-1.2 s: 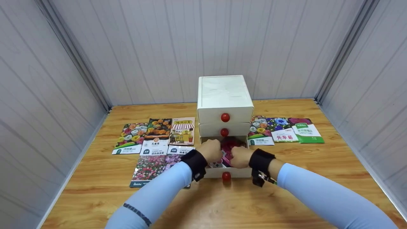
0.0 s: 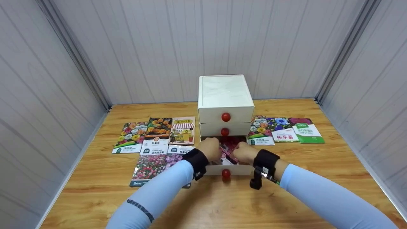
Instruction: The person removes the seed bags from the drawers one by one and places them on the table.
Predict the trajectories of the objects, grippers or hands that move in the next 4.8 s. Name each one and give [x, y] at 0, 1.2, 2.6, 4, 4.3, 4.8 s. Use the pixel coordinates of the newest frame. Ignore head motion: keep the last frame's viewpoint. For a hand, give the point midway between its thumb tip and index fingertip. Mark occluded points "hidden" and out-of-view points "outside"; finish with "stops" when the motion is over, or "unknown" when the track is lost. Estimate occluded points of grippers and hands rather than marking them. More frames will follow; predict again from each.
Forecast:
pink hollyhock seed packet: [228, 151] [222, 148] [219, 163] [173, 153] [153, 149] [132, 150]
left hand: [215, 152] [212, 143] [210, 165] [162, 151] [143, 148] [120, 149]
right hand: [231, 154] [234, 145] [228, 165] stops

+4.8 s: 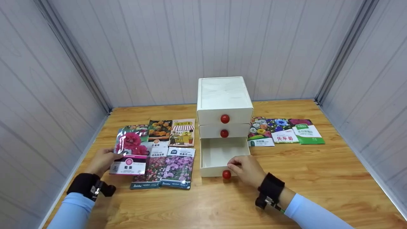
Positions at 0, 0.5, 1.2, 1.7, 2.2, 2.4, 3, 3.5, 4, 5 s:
pink hollyhock seed packet: [130, 152] [120, 163] [120, 168] stops
left hand: [120, 152] [110, 163] [110, 170] [109, 173] [111, 172] [112, 163] [147, 133] [178, 116] [194, 108] [205, 107]
right hand: [226, 165] [225, 165] [226, 165] [226, 165] [226, 165] [226, 165] [228, 158] [224, 165] [226, 179] [226, 173]

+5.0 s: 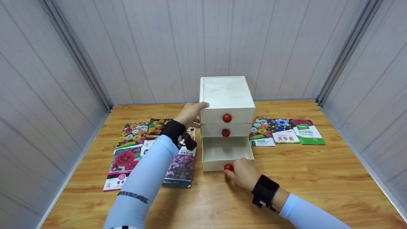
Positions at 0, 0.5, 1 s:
white drawer with red knob: [228, 155] [226, 148] [225, 144]
right hand: [227, 172] [225, 160] [224, 151]

